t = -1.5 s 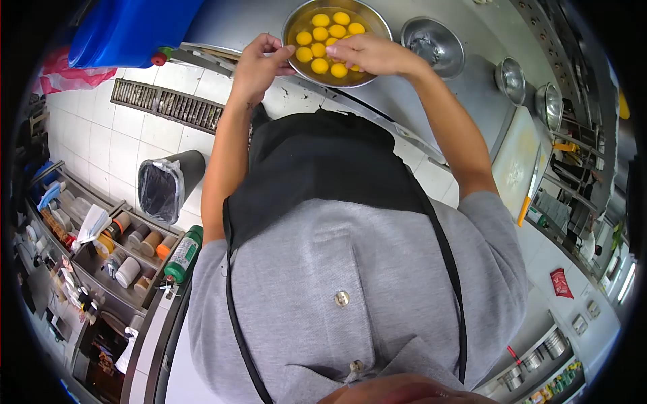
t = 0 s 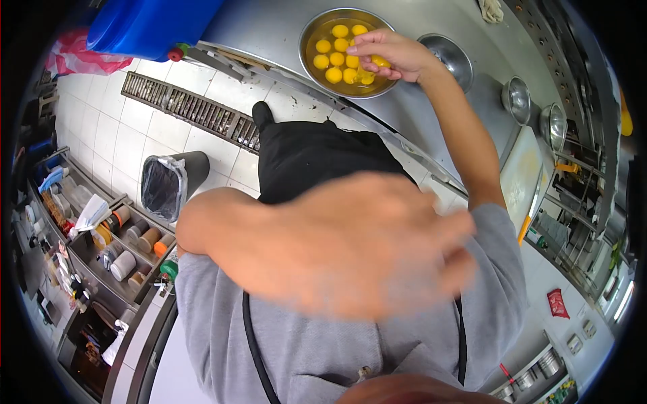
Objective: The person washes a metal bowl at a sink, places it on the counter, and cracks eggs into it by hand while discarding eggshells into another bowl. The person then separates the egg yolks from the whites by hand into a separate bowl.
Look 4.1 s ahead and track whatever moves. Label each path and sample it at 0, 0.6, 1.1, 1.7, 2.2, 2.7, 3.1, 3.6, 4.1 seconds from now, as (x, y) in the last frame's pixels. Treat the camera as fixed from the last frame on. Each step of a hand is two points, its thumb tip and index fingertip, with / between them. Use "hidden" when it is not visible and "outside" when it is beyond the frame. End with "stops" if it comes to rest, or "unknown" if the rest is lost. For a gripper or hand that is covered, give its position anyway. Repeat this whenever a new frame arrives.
egg yolk: (381, 62) (400, 49) (448, 65) (433, 65) stops
egg yolk: hidden hidden hidden (357, 76) (354, 81) (366, 78) (398, 62) (405, 48) (431, 28)
left hand: (410, 266)/(428, 243) (383, 257)/(410, 255) (312, 55)/(303, 56) (328, 54)/(319, 54) (331, 56)/(322, 58) (331, 57)/(322, 58) (332, 55)/(323, 56) (330, 53)/(322, 54) (330, 50)/(323, 52)
right hand: (347, 50)/(362, 60) (365, 36)/(389, 52) (437, 48)/(435, 57) (364, 58)/(360, 63) (332, 67)/(344, 78) (339, 64)/(354, 82) (368, 46)/(377, 56) (380, 31)/(390, 45) (412, 3)/(411, 12)

